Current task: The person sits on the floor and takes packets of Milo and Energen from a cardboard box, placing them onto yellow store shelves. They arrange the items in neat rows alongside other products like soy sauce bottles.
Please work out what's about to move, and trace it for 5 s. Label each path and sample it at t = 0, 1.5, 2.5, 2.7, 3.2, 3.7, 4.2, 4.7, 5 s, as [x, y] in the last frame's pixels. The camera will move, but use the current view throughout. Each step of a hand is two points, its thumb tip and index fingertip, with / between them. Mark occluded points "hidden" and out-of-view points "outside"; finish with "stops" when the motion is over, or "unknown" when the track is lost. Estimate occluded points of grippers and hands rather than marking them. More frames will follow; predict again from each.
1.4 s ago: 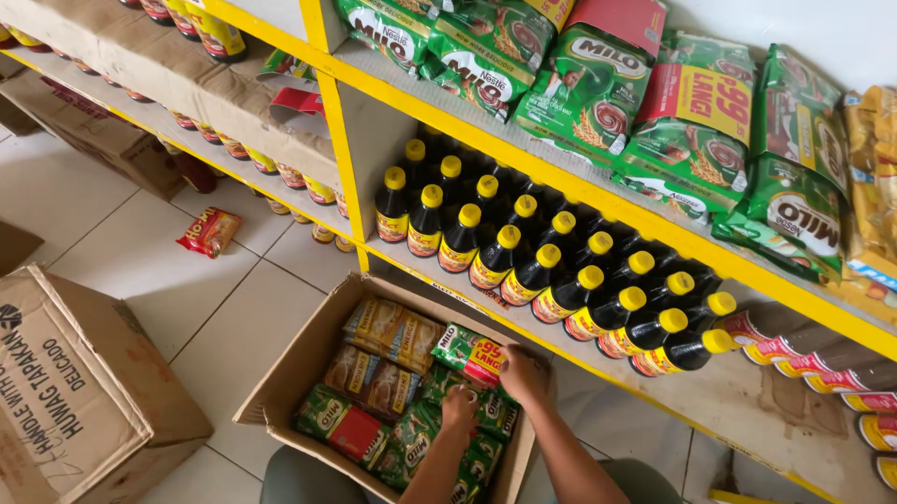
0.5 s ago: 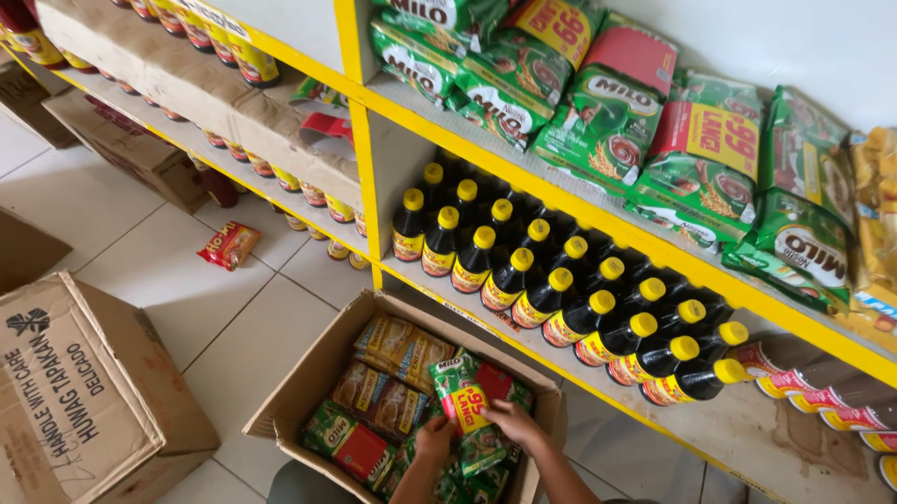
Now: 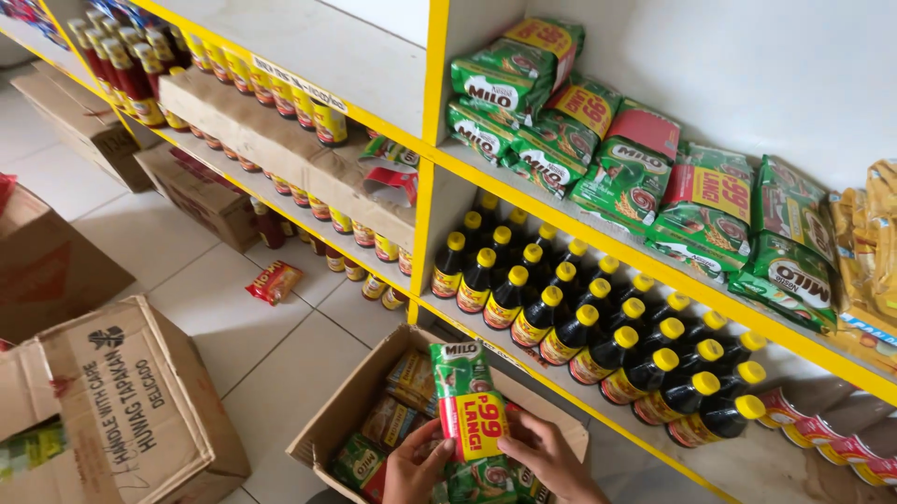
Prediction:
Milo pack with yellow price band: [471, 416] [597, 84] [569, 110] stops
Milo pack with red band: [517, 421] [517, 421] [517, 421] [517, 421] [517, 421] [517, 421] [502, 426] [489, 449] [482, 453]
left hand: [450, 441]/[442, 424] [584, 78]/[571, 89] [548, 176]/[562, 127] [523, 300]/[520, 259] [439, 497]/outside [448, 493]/outside [485, 464]/[484, 461] [471, 457]/[469, 452] [466, 464]/[460, 458]
right hand: [501, 442]/[492, 423] [628, 83]/[618, 103] [628, 156]/[618, 127] [594, 300]/[584, 258] [491, 479]/[494, 471] [512, 445]/[523, 435] [513, 434]/[530, 423] [491, 447]/[495, 447] [493, 449]/[488, 454]

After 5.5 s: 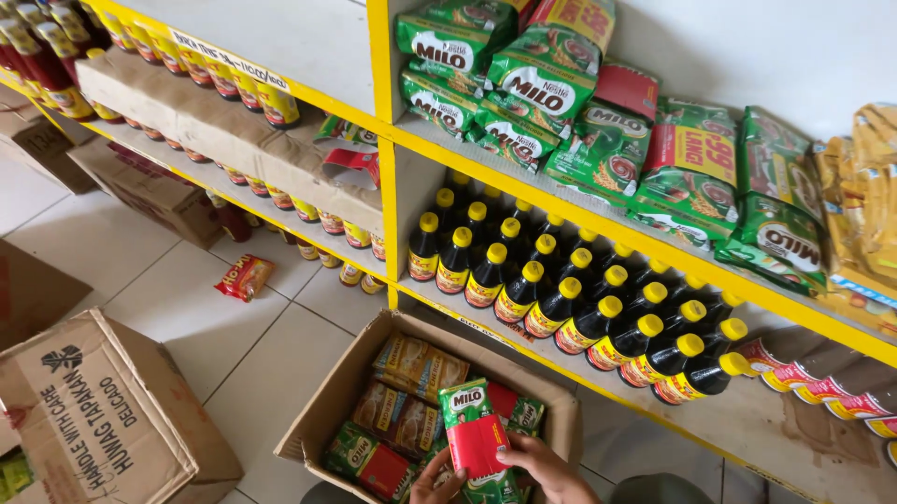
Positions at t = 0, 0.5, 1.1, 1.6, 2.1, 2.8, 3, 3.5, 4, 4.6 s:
Milo pack with red band: [478, 445] [493, 429] [703, 204] [656, 86] [641, 92] [636, 100] stops
left hand: [465, 470]/[459, 449] [462, 472]/[446, 429] [646, 217]/[635, 189] [636, 134]/[628, 102] [574, 164]/[561, 104] [506, 278]/[492, 237] [464, 364]/[462, 347] [497, 479]/[493, 466] [480, 470]/[472, 467] [477, 466]/[470, 471]
right hand: [499, 455]/[488, 436] [550, 474]/[522, 422] [802, 238]/[748, 185] [700, 84]/[685, 88] [696, 92]/[686, 91] [748, 173]/[746, 146] [604, 366]/[593, 344] [497, 414]/[498, 412] [483, 428]/[495, 415] [481, 450]/[494, 422]

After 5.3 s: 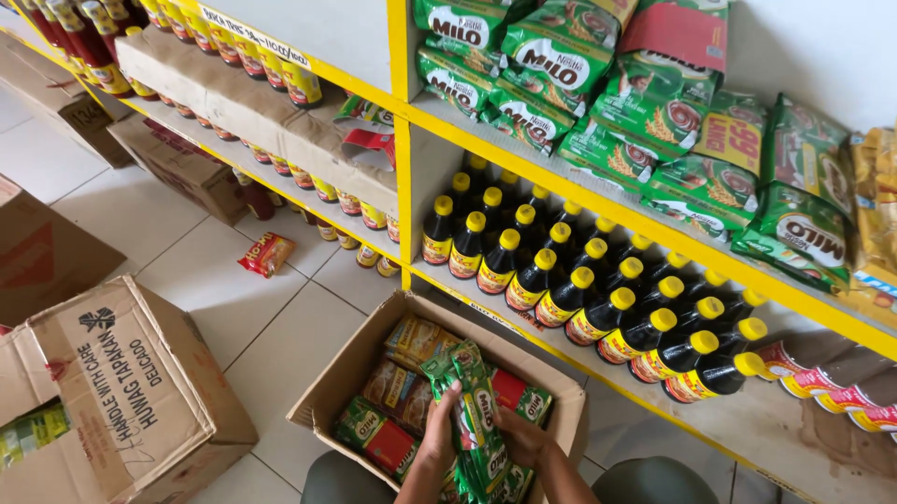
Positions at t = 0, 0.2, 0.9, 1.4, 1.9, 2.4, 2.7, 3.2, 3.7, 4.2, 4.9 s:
green Milo sachet bundle: [474, 417] [469, 409] [478, 415] [535, 409] [847, 347] [824, 103] [799, 104] [785, 104] [761, 135] stops
left hand: [455, 383]/[469, 381] [436, 369]/[469, 369] [452, 372]/[476, 361] [505, 389]/[523, 371] [735, 502]/[712, 372] [774, 174]/[746, 131] [769, 167]/[740, 131] [749, 155]/[722, 149] [694, 237]/[679, 191] [377, 398]/[382, 403] [379, 434]/[375, 453]
right hand: [496, 413]/[470, 406] [499, 436]/[474, 421] [506, 441]/[499, 405] [564, 409]/[547, 379] [845, 324]/[802, 292] [842, 90]/[809, 111] [814, 81]/[799, 95] [815, 75]/[800, 108] outside [441, 386]/[432, 385] [392, 434]/[390, 425]

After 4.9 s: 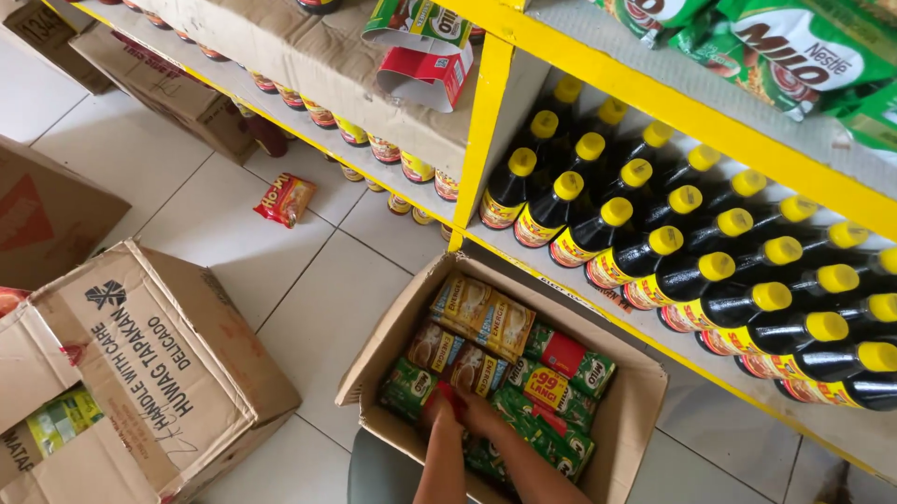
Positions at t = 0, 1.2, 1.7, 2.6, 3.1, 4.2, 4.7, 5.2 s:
Milo pack with red band: [425, 395] [477, 398] [548, 441] outside outside outside outside outside
left hand: [432, 395]/[427, 411] [477, 407]/[464, 392] [554, 503]/[516, 416] outside unknown
right hand: [448, 398]/[444, 386] [509, 402]/[502, 380] [590, 460]/[567, 410] outside unknown

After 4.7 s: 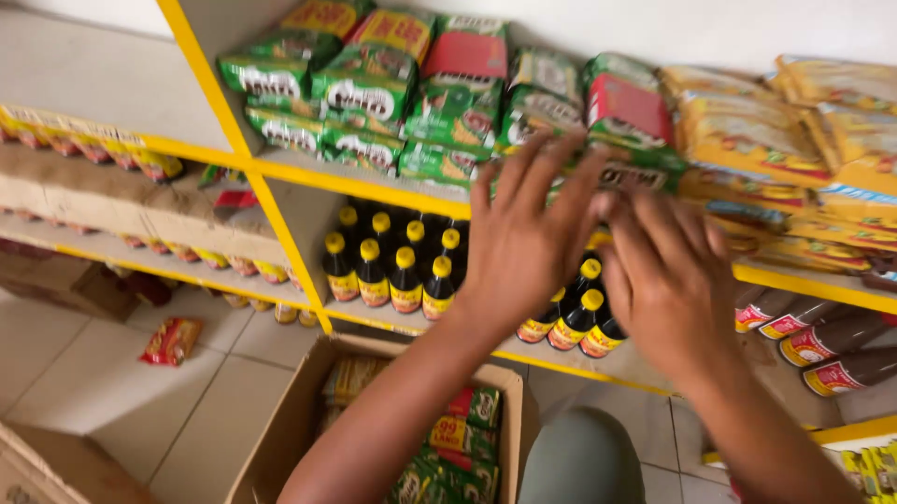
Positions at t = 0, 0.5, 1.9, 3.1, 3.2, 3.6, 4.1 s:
Milo pack with yellow price band: hidden [437, 493] [425, 440] [401, 480] [401, 472] [382, 435] [339, 398]
left hand: [600, 200]/[596, 147] [386, 451]/[389, 458] [356, 460]/[362, 474] [359, 472]/[387, 477] [355, 468]/[389, 470] [371, 477]/[358, 439] unknown
right hand: [604, 245]/[609, 198] [433, 428]/[440, 415] [426, 460]/[428, 425] [417, 484]/[410, 455] [419, 472]/[404, 451] [418, 442]/[422, 395] [376, 432]/[387, 359]

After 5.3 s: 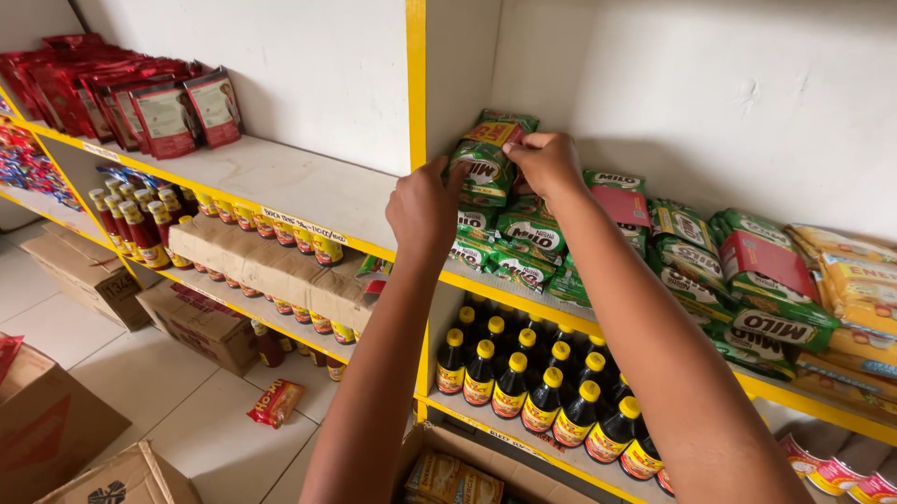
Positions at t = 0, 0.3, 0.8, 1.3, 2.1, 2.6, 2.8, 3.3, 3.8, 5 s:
Milo pack with yellow price band: outside outside outside outside outside outside outside outside [521, 484] [580, 184]
left hand: [463, 166]/[448, 173] [455, 191]/[447, 173] [478, 478]/[478, 469] outside outside outside outside outside outside/[469, 448] [530, 186]/[510, 176]
right hand: [505, 144]/[507, 150] [511, 148]/[514, 152] [506, 486]/[494, 472] outside outside outside outside outside [560, 502]/[533, 450] [573, 166]/[575, 185]

